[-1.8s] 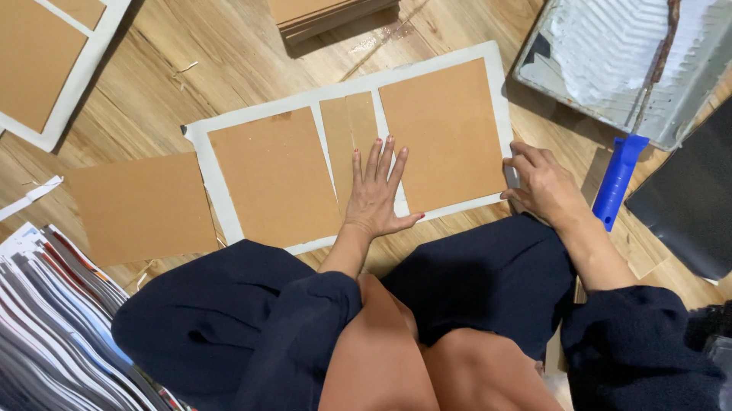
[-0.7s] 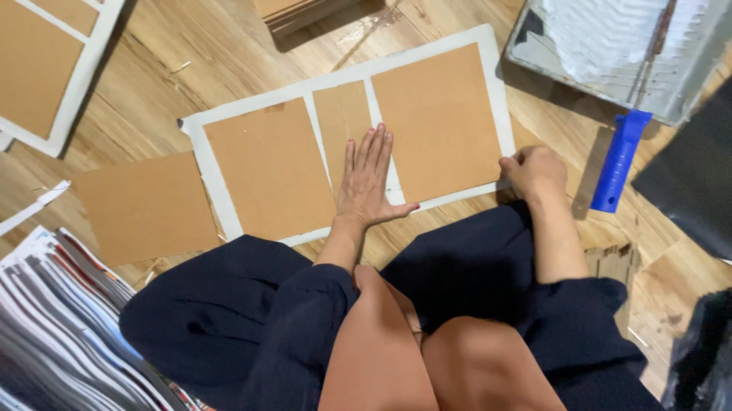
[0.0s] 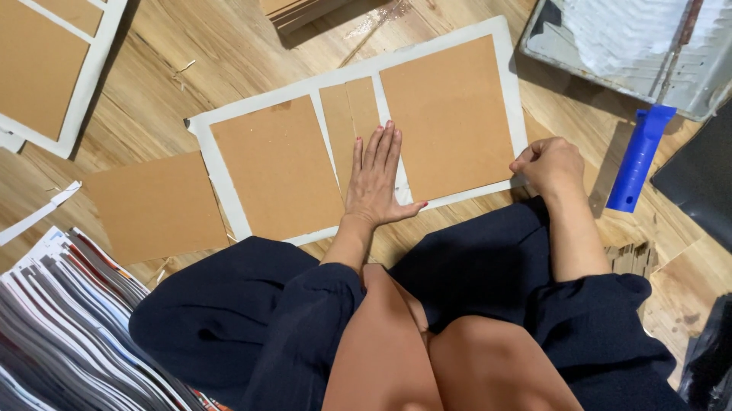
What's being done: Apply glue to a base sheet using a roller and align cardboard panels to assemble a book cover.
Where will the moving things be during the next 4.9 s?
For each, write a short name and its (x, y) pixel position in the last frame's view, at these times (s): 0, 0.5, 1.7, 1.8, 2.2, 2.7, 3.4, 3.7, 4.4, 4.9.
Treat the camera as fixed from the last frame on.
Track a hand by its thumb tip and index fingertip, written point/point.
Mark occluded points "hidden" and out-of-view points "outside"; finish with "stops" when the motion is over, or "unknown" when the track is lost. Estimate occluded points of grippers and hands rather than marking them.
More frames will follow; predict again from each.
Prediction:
narrow cardboard strip: (339, 131) (341, 128) (338, 131) (338, 131) (338, 132) (337, 128) (342, 125) (342, 130) (355, 166) (355, 166)
narrow cardboard strip: (364, 116) (368, 113) (367, 114) (366, 116) (365, 117) (365, 110) (370, 113) (370, 117) (380, 158) (380, 158)
large cardboard cover panel: (447, 119) (452, 116) (450, 116) (449, 116) (448, 119) (448, 119) (448, 120) (451, 122) (465, 129) (473, 130)
left hand: (425, 204)/(400, 133) (429, 206)/(412, 133) (424, 201)/(410, 136) (425, 201)/(411, 137) (423, 202)/(411, 134) (417, 203)/(407, 134) (417, 177)/(413, 136) (410, 175)/(415, 138) (358, 161)/(359, 138) (334, 198)/(314, 147)
right hand: (513, 164)/(520, 164) (523, 168)/(539, 162) (527, 169)/(527, 166) (526, 169)/(527, 167) (548, 144)/(549, 142) (548, 140)/(548, 136) (494, 164)/(499, 155) (522, 152)/(518, 146) (524, 163)/(532, 161) (532, 163)/(541, 160)

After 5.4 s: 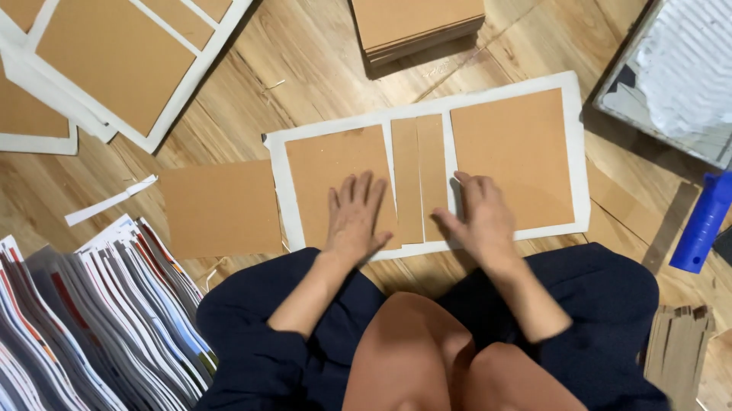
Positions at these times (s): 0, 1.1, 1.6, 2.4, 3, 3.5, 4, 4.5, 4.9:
narrow cardboard strip: (407, 180) (395, 182) (394, 183) (390, 177) stops
narrow cardboard strip: (433, 177) (423, 175) (420, 167) stops
left hand: (389, 238)/(383, 182) (415, 252)/(397, 179) (408, 243)/(389, 175) (405, 240)/(380, 168) (404, 238)/(382, 168) unknown
right hand: (436, 210)/(459, 175) (424, 213)/(442, 168) (413, 207)/(421, 175) (398, 222)/(410, 181) (419, 202)/(440, 171) (418, 204)/(439, 173) (469, 186)/(459, 171) (464, 199)/(456, 186) (437, 206)/(433, 180)

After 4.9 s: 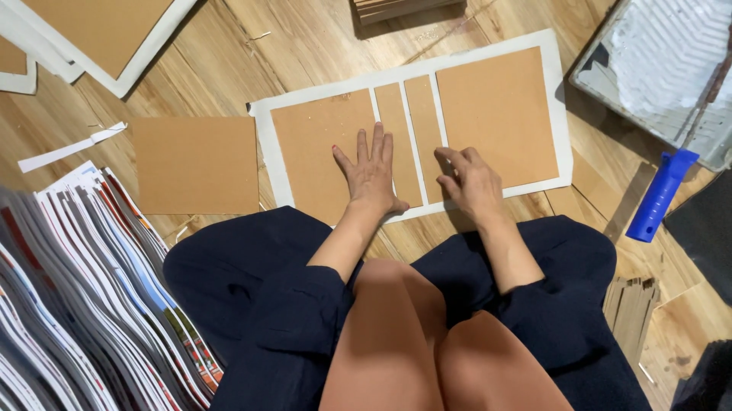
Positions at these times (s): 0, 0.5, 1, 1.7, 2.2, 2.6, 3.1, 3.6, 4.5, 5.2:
glue roller with blue handle: (690, 137) (690, 137) (690, 137) (690, 137) (690, 137) outside outside outside hidden hidden
narrow cardboard strip: (399, 145) (394, 146) (391, 146) (392, 143) (392, 143) (400, 147) (418, 156) (367, 140) (330, 110) (310, 131)
narrow cardboard strip: (427, 137) (421, 137) (416, 138) (443, 141) stops
left hand: (407, 210)/(390, 138) (401, 210)/(391, 139) (398, 209)/(393, 140) (351, 149)/(331, 109) (374, 177)/(364, 140) (417, 162)/(379, 132) (411, 162)/(375, 139) (352, 137)/(364, 111) (345, 114)/(358, 102) (274, 92)/(330, 77)
right hand: (442, 180)/(439, 153) (436, 180)/(434, 154) (434, 164)/(420, 148) (443, 160)/(441, 136) (598, 154)/(629, 136) (646, 191)/(680, 187) (692, 272)/outside (700, 311)/outside (508, 360)/(508, 324) (505, 364)/(508, 334)

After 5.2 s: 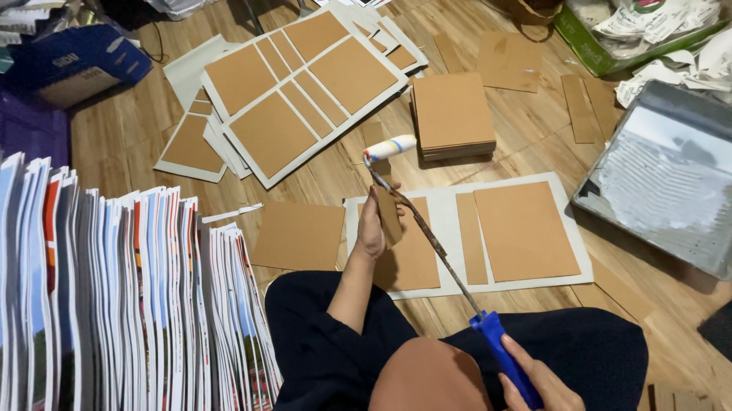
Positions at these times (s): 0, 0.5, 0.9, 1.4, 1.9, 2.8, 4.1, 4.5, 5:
glue roller with blue handle: (446, 260) (448, 263) (439, 268) (426, 282) (425, 284) (438, 302) (425, 277) (423, 285) (425, 296)
narrow cardboard strip: (385, 205) (390, 201) (370, 177) (345, 172) (336, 180) (316, 176) (338, 201) (335, 203) (320, 200)
left hand: (369, 187)/(399, 185) (371, 186)/(401, 181) (356, 181)/(381, 171) (297, 164)/(352, 154) (294, 152)/(348, 151) (256, 154)/(307, 150) (293, 164)/(342, 163) (288, 167)/(328, 159) (272, 169)/(313, 163)
right hand: (508, 372)/(505, 336) (509, 376)/(506, 340) (500, 379)/(497, 339) (497, 396)/(490, 347) (514, 386)/(500, 346) outside/(518, 375) (518, 364)/(504, 334) (521, 378)/(506, 341) (522, 395)/(504, 352)

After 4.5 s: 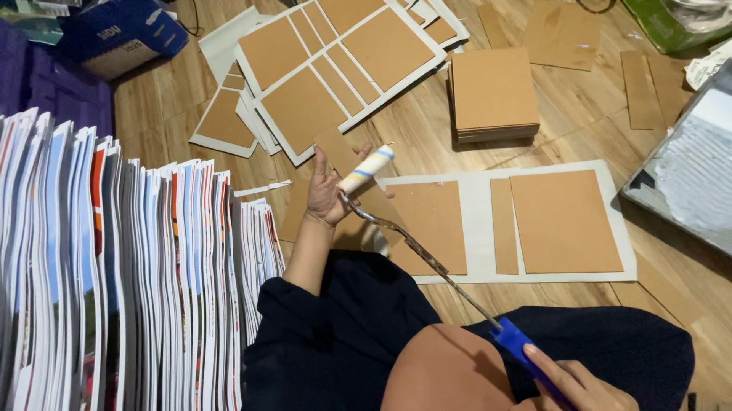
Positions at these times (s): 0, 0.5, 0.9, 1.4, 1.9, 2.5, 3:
glue roller with blue handle: (448, 280) (449, 290) (455, 304) outside outside stops
narrow cardboard strip: (360, 188) (345, 184) (321, 174) (367, 189) (462, 232) (463, 253) (527, 262)
left hand: (314, 149)/(356, 141) (298, 150)/(339, 145) (269, 150)/(306, 144) (325, 169)/(357, 165) (434, 197)/(451, 200) (460, 223)/(456, 241) (469, 270)/(462, 246)
right hand: (546, 383)/(533, 344) (545, 399)/(529, 354) (541, 401)/(528, 362) outside (674, 311)/(693, 305) (479, 286)/(486, 282) (534, 273)/(538, 274)

